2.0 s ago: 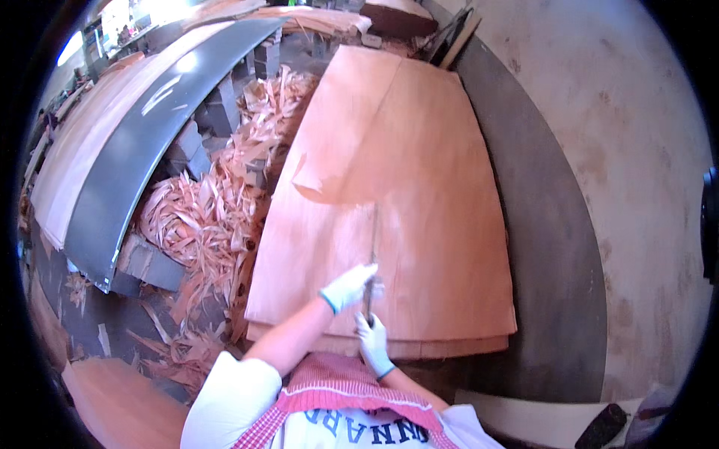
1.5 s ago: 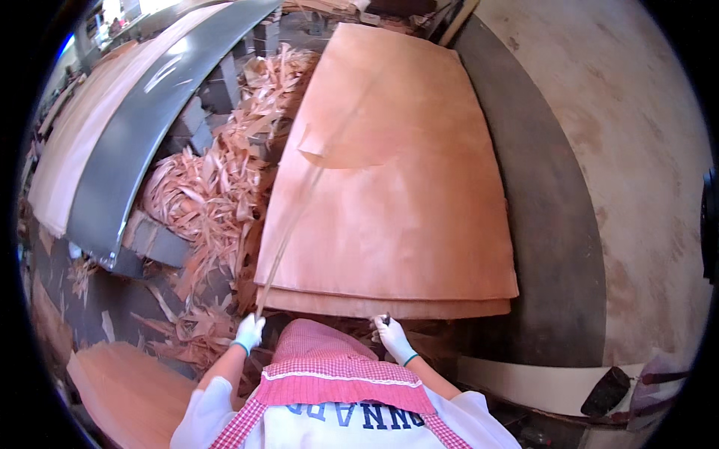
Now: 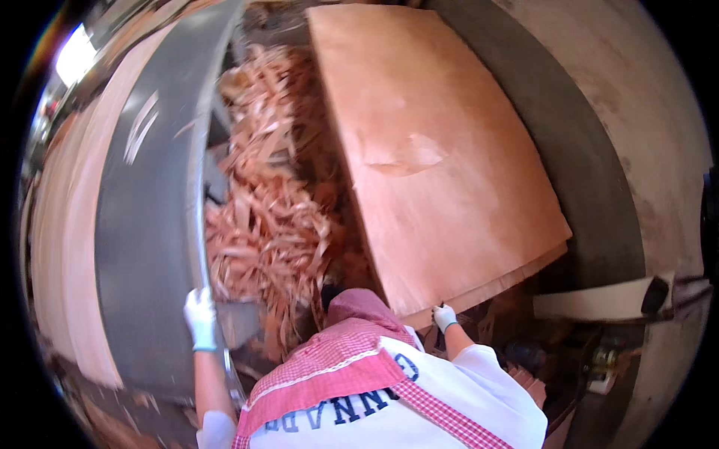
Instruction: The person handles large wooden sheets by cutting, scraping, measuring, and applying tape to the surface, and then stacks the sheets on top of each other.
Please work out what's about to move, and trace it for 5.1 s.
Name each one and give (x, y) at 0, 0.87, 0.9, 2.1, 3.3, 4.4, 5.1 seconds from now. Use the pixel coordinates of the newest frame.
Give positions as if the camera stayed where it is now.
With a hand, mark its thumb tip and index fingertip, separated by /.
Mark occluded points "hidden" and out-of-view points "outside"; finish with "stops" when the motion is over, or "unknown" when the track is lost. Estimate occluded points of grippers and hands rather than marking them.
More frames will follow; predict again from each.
long bamboo stick: (200, 168) hidden hidden hidden hidden hidden (178, 93)
black utility knife: (440, 318) (419, 237) (418, 232) (437, 168) (408, 183) hidden (401, 310)
small curled veneer scrap: (402, 158) (402, 158) (402, 158) (415, 160) (404, 169) (335, 296) (389, 300)
left hand: (202, 290)/(203, 295) (328, 128)/(328, 121) (342, 128)/(343, 121) (426, 125)/(430, 122) (394, 141)/(399, 144) (356, 172)/(359, 175) (313, 206)/(310, 208)
right hand: (432, 305)/(431, 308) (418, 217)/(415, 223) (419, 213)/(415, 219) (442, 163)/(442, 165) (417, 179)/(421, 184) (342, 290)/(352, 296) (396, 308)/(401, 310)

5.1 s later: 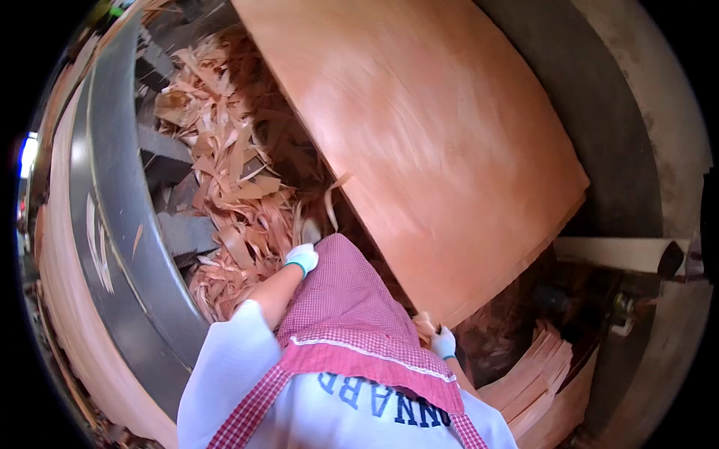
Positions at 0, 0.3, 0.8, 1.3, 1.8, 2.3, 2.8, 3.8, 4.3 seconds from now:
long bamboo stick: (99, 219) (99, 219) (99, 219) (99, 219) (152, 364) (174, 427) stops
black utility knife: (438, 331) (374, 283) (318, 375) outside outside outside outside outside outside
small curled veneer scrap: (425, 326) (356, 283) (284, 372) hidden hidden hidden hidden hidden hidden
left hand: (314, 253)/(311, 251) (303, 283)/(300, 274) (244, 405)/(227, 402) (269, 419)/(251, 418) (233, 412)/(232, 408) outside outside outside outside
right hand: (433, 332)/(438, 329) (370, 290)/(371, 278) (296, 369)/(292, 362) outside outside outside outside outside outside

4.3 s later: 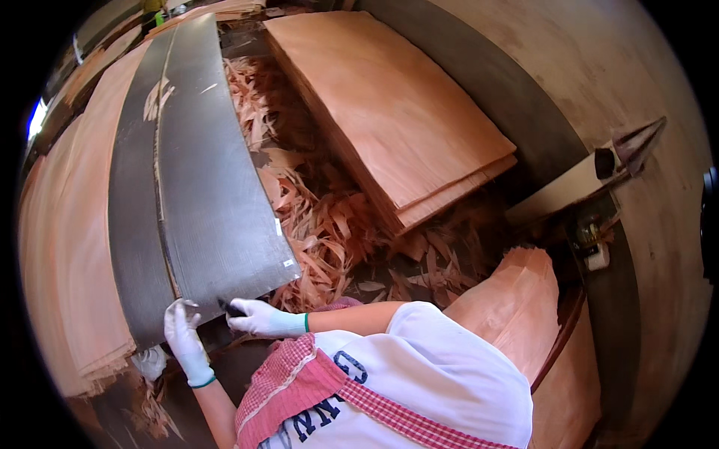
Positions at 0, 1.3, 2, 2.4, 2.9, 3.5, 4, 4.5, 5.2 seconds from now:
long bamboo stick: (156, 146) (156, 146) (156, 146) (156, 146) (156, 146) (156, 146) (156, 146) (151, 207) (87, 340)
black utility knife: (234, 311) (302, 296) (264, 323) (267, 328) (277, 335) (281, 331) (278, 304) (136, 345) (128, 350)
left hand: (179, 305)/(184, 302) (240, 332)/(243, 330) (225, 303)/(223, 296) (235, 308)/(239, 304) (237, 308)/(241, 306) (238, 305)/(242, 303) (241, 288)/(242, 283) (208, 338)/(204, 344) (165, 435)/(168, 441)
right hand: (230, 322)/(231, 321) (295, 310)/(298, 304) (250, 311)/(252, 322) (253, 320)/(254, 319) (244, 323)/(251, 308) (248, 316)/(252, 305) (257, 297)/(265, 310) (148, 390)/(172, 394) (126, 357)/(130, 358)

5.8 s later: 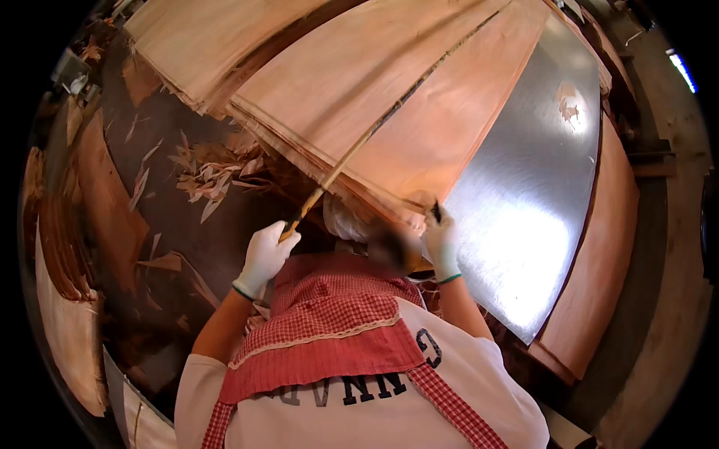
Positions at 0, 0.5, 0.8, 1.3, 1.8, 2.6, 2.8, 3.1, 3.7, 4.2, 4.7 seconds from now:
long bamboo stick: (393, 109) outside (371, 23) (266, 128) (219, 65) (440, 298) (440, 298) (440, 298) (440, 298) (440, 298) (513, 338)
black utility knife: (436, 213) (315, 100) (276, 96) (317, 87) (283, 13) (495, 230) (520, 247) (551, 239) (519, 280) (525, 295) (504, 318)
large veneer sheet with a hole: (393, 101) (422, 50) (393, 18) (344, 2) outside (387, 6) (423, 24) (461, 61) (497, 85) (508, 100) (523, 119)
left hand: (298, 235)/(287, 242) (306, 185)/(304, 187) (311, 179)/(306, 182) (268, 141)/(263, 145) (208, 74)/(212, 83) (222, 78)/(239, 81) (254, 87)/(259, 89) (298, 114)/(298, 115) (301, 153)/(301, 151) (330, 156)/(328, 155) (328, 161)/(324, 161)
right hand: (429, 211)/(430, 211) (310, 104)/(313, 103) (273, 99)/(279, 102) (307, 83)/(322, 91) (271, 7)/(272, 18) (505, 182)/(501, 186) (530, 212)/(526, 215) (547, 228)/(544, 232) (517, 272)/(516, 278) (531, 280)/(529, 284) (501, 320)/(503, 325)

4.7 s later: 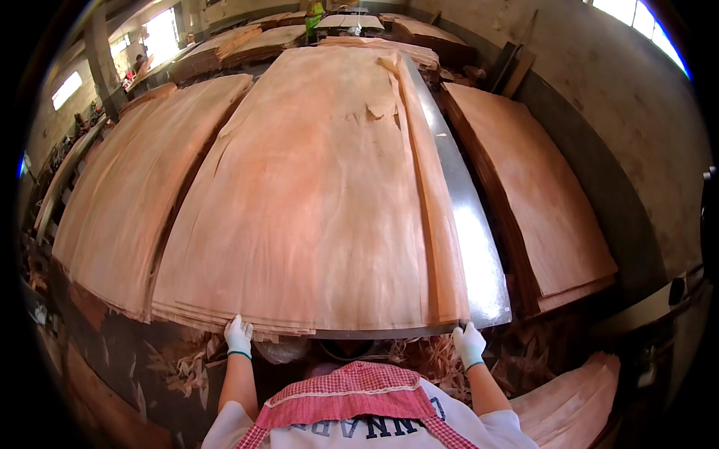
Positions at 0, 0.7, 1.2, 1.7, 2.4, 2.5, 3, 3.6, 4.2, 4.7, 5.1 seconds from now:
long bamboo stick: (392, 360) (498, 330) (515, 218) (398, 171) (247, 195) (245, 210) stops
black utility knife: (462, 327) (491, 343) (533, 352) (400, 309) (435, 330) (423, 347) outside outside hidden outside outside
large veneer sheet with a hole: (320, 185) (353, 183) (371, 193) (382, 214) stops
long rectangular veneer strip: hidden hidden hidden hidden hidden hidden outside outside outside outside (579, 394)
left hand: (237, 314)/(237, 315) (326, 324)/(308, 302) (324, 326)/(306, 303) (391, 279)/(385, 276) (248, 298)/(238, 285) (294, 302)/(290, 287) (372, 296)/(373, 284) outside outside outside (586, 362)/(589, 363)
right hand: (459, 330)/(467, 332) (488, 343)/(493, 347) (532, 350)/(536, 354) (400, 314)/(397, 317) (426, 329)/(421, 338) (418, 346)/(412, 355) outside outside unknown

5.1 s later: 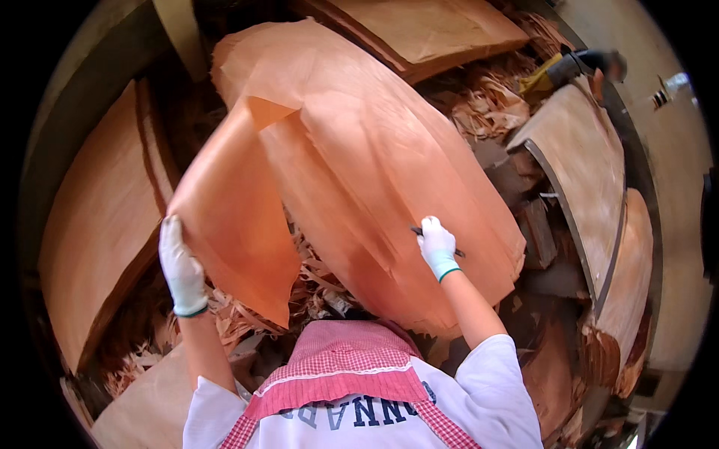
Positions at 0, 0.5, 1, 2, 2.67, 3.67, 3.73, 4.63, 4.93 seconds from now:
black utility knife: (436, 240) (292, 272) (201, 151) (42, 267) hidden (117, 443) (120, 447) outside outside
long rectangular veneer strip: (236, 185) (101, 241) (79, 212) hidden hidden (149, 442) (150, 442) outside (176, 446)
left hand: (182, 227)/(182, 211) (90, 291)/(72, 276) (58, 289)/(55, 283) unknown
right hand: (421, 236)/(428, 226) (263, 242)/(267, 244) (177, 138)/(182, 140) unknown

